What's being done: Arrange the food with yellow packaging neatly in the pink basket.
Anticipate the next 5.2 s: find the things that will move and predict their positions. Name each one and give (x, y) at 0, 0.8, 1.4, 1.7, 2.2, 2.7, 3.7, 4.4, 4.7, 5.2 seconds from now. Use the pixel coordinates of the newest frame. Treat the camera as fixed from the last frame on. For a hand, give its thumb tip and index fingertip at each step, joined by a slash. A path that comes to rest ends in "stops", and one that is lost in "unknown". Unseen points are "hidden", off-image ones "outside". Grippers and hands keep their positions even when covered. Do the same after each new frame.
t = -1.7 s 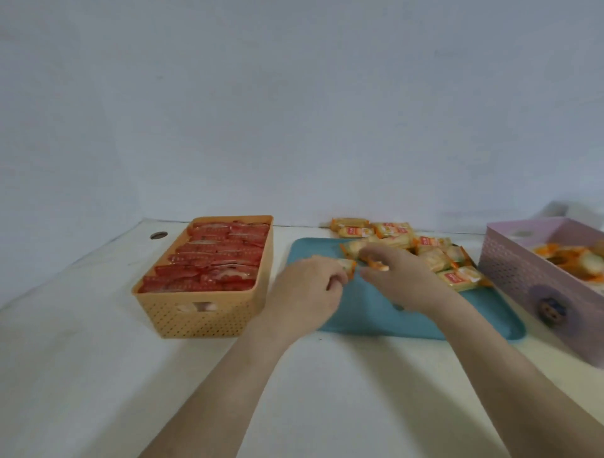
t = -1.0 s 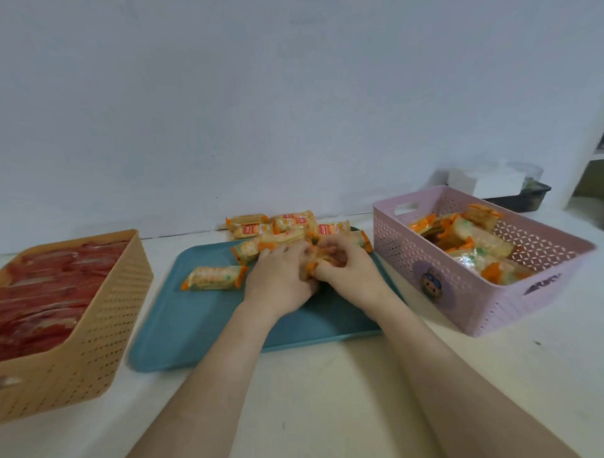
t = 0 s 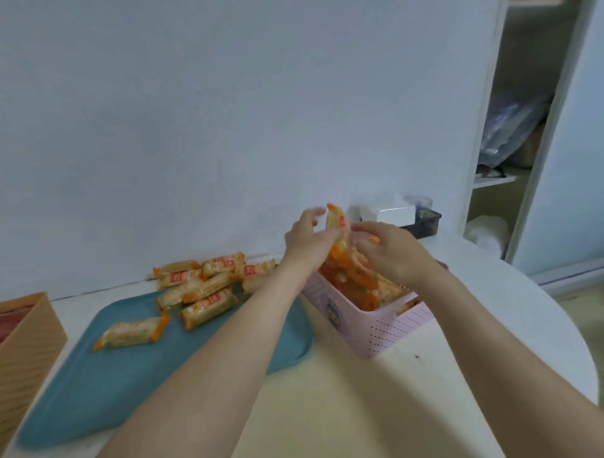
pink perforated plastic basket: (370, 307) (291, 306) (192, 396) stops
handful of yellow snack packets: (343, 244) (271, 301) hidden hidden hidden hidden hidden hidden hidden hidden
yellow snack packet with orange ends: hidden hidden hidden (146, 421) (127, 411) (99, 410) (102, 406) (141, 420) (136, 408) (102, 446)
yellow snack packet with orange ends: hidden hidden hidden hidden hidden hidden (184, 399) (185, 402) (166, 439) outside
left hand: (348, 223)/(331, 205) (266, 274)/(249, 270) (177, 377)/(183, 354) (177, 426)/(184, 350) (146, 419)/(133, 402) (116, 415)/(116, 396) (125, 411)/(119, 378) (148, 417)/(166, 383) (145, 404)/(154, 366) outside/(179, 428)
right hand: (357, 235)/(349, 224) (340, 259)/(345, 266) (196, 346)/(182, 339) (175, 369)/(165, 380) (185, 427)/(174, 419) (173, 443)/(166, 421) (182, 412)/(162, 368) (175, 383)/(167, 380) (164, 449)/(148, 432) (176, 413)/(151, 418)

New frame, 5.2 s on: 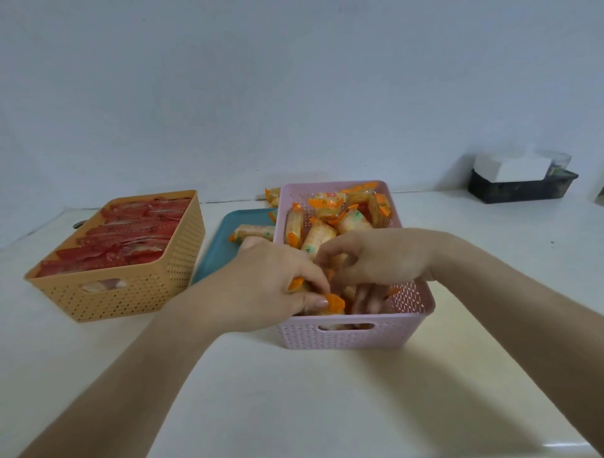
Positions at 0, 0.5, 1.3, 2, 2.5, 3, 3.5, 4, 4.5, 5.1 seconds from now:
yellow snack packet with orange ends: (296, 285) hidden hidden (308, 336) stops
yellow snack packet with orange ends: (330, 304) (332, 313) (355, 307) (361, 326) stops
yellow snack packet with orange ends: hidden hidden (395, 294) (409, 285) (409, 291) (399, 292) (399, 319) hidden hidden (417, 318)
yellow snack packet with orange ends: hidden hidden hidden hidden (343, 264) (346, 261) (298, 285) (297, 294) (303, 290) (299, 319)
left hand: (337, 303)/(339, 292) (336, 302)/(340, 306) (361, 301)/(320, 322) (355, 287)/(345, 282) (350, 272)/(353, 266) (338, 270)/(358, 259) (319, 306)/(334, 293) (327, 306)/(332, 288) (343, 293)/(330, 284) (307, 221)/(319, 222)
right hand: (333, 284)/(313, 282) (308, 286)/(310, 285) (385, 312)/(351, 305) (395, 285)/(374, 291) (389, 291)/(373, 287) (393, 277)/(371, 271) (323, 304)/(332, 302) (337, 286)/(333, 298) (344, 292)/(336, 308) (353, 221)/(343, 221)

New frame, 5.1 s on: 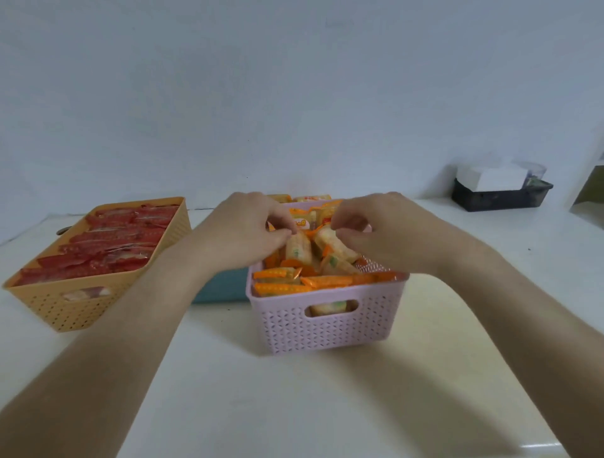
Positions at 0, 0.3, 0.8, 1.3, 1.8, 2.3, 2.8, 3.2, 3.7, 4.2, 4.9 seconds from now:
yellow snack packet with orange ends: hidden hidden (330, 275) (328, 294) (324, 318) (342, 316) stops
yellow snack packet with orange ends: hidden hidden hidden hidden hidden (306, 279) (335, 265) (360, 261) (374, 287) (374, 288) (388, 303)
left hand: (293, 229)/(304, 230) (308, 237)/(311, 241) (312, 285)/(321, 295) (309, 290)/(319, 300) (300, 245)/(308, 244) (310, 251)/(310, 247) (356, 292)/(327, 255) (356, 314)/(344, 287) (346, 275)/(351, 276) (353, 279)/(359, 259) (350, 290)/(380, 268)
right hand: (337, 229)/(327, 229) (327, 235)/(320, 230) (324, 256)/(325, 242) (331, 283)/(337, 267) (321, 303)/(311, 307) (322, 283)/(324, 265) (325, 282)/(310, 231) (350, 267)/(345, 237) (362, 287)/(359, 278) (360, 298)/(352, 278) (371, 303)/(366, 296)

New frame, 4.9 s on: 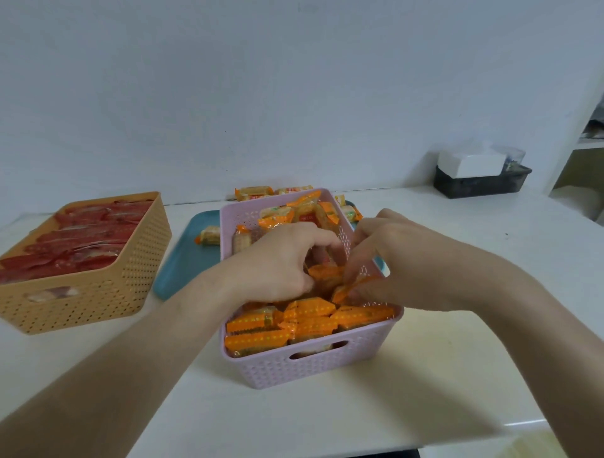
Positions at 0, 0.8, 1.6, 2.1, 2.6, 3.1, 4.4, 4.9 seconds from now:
yellow snack packet with orange ends: (326, 276) (336, 283) stops
yellow snack packet with orange ends: hidden hidden (298, 275) (301, 273) (302, 275) (299, 280) (295, 289) (295, 289)
yellow snack packet with orange ends: hidden hidden hidden (268, 284) (273, 284) (264, 288) (254, 298) (254, 298)
left hand: (323, 281)/(351, 258) (306, 287)/(307, 270) (295, 274)/(299, 249) (276, 261)/(283, 259) (283, 294)/(290, 249) (273, 284)/(290, 261) (276, 244)/(276, 257) (263, 267)/(247, 262)
right hand: (340, 294)/(336, 286) (297, 277)/(302, 267) (298, 276)/(293, 249) (291, 287)/(279, 239) (292, 284)/(293, 266) (284, 282)/(304, 276) (273, 244)/(267, 250) (285, 244)/(298, 260)

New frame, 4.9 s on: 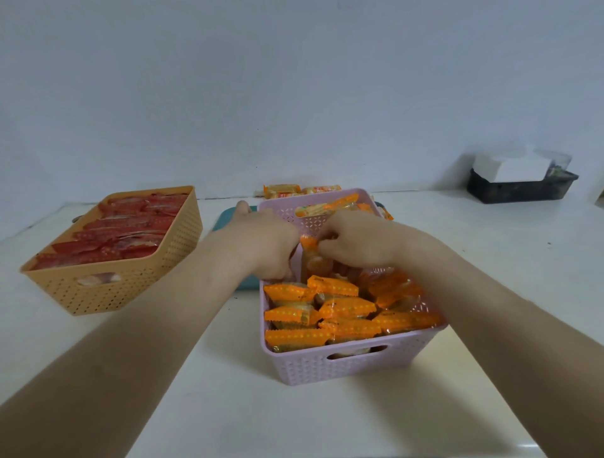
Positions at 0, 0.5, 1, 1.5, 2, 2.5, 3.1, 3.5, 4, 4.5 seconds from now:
yellow snack packet with orange ends: hidden (301, 238) (290, 266) (294, 262) hidden hidden hidden hidden hidden (290, 279)
yellow snack packet with orange ends: (316, 255) (319, 261) (322, 257) (326, 260) (321, 273) (329, 269) (325, 261) (326, 263) (328, 267) (330, 270)
yellow snack packet with orange ends: hidden hidden hidden hidden hidden hidden (358, 252) (364, 260) (378, 267) (378, 267)
yellow snack packet with orange ends: hidden hidden hidden hidden hidden hidden hidden (338, 221) (329, 240) (334, 238)
left hand: (296, 264)/(281, 258) (296, 229)/(293, 231) (283, 245)/(297, 249) (305, 243)/(305, 245) (338, 253)/(310, 270) (333, 271)/(327, 272) (335, 262)/(327, 271) (373, 323)/(355, 250) (371, 282)/(359, 279) (339, 247)/(345, 239)
right hand: (320, 242)/(332, 259) (310, 238)/(335, 260) (326, 242)/(308, 236) (327, 260)/(318, 251) (328, 258)/(325, 271) (340, 258)/(318, 256) (338, 269)/(339, 252) (348, 267)/(350, 262) (338, 256)/(356, 277) (350, 246)/(370, 241)

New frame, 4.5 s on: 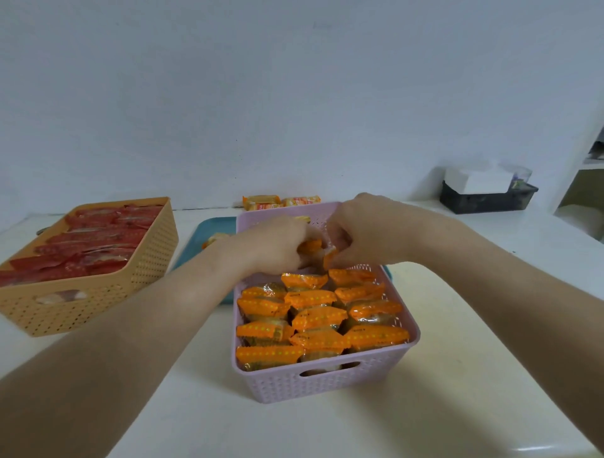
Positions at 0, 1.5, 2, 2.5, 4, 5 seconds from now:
yellow snack packet with orange ends: (311, 249) (306, 268) stops
yellow snack packet with orange ends: (334, 258) (349, 263) stops
bunch of yellow snack packets: hidden hidden (285, 213) (281, 207) (296, 236) (295, 243)
left hand: (315, 259)/(322, 251) (222, 198)/(240, 187) unknown
right hand: (325, 258)/(344, 253) (354, 210)/(351, 194) (338, 238)/(330, 204) (321, 222)/(319, 212) (296, 218)/(285, 208) (289, 226)/(288, 227)

